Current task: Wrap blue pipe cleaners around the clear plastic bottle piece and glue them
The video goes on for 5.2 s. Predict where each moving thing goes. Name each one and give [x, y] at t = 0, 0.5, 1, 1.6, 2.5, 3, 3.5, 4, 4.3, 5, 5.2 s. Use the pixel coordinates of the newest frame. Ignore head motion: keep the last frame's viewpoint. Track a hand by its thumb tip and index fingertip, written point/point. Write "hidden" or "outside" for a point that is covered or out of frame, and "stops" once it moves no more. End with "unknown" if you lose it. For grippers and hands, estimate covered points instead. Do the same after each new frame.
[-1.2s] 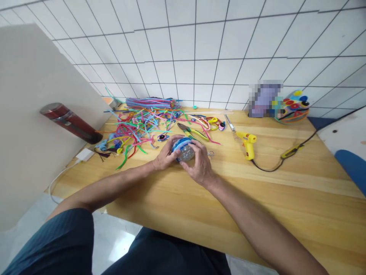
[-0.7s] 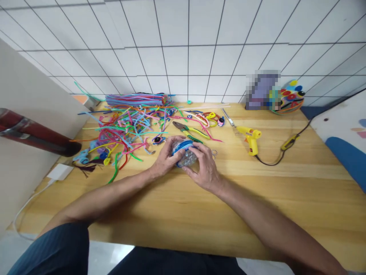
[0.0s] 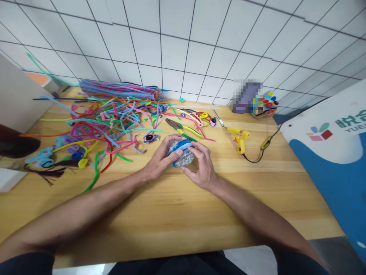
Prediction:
clear plastic bottle piece wrapped in blue pipe cleaners: [181, 153] [183, 151] [182, 151] [183, 152] [187, 148] [188, 148] [188, 148] [189, 148] [188, 148] [186, 148] [185, 148]
left hand: [182, 152]/[181, 140] [180, 154]/[182, 137] [181, 155]/[181, 137] [185, 160]/[186, 138] [183, 154]/[183, 136] [187, 158]/[184, 134] [187, 161]/[184, 133] [188, 163]/[185, 134] [188, 162]/[186, 135] [187, 161]/[185, 134] [187, 157]/[186, 135]
right hand: [181, 166]/[188, 146] [187, 164]/[196, 142] [208, 142]/[205, 149] [197, 155]/[198, 148] [185, 165]/[196, 138] [187, 163]/[197, 137] [184, 164]/[198, 137] stops

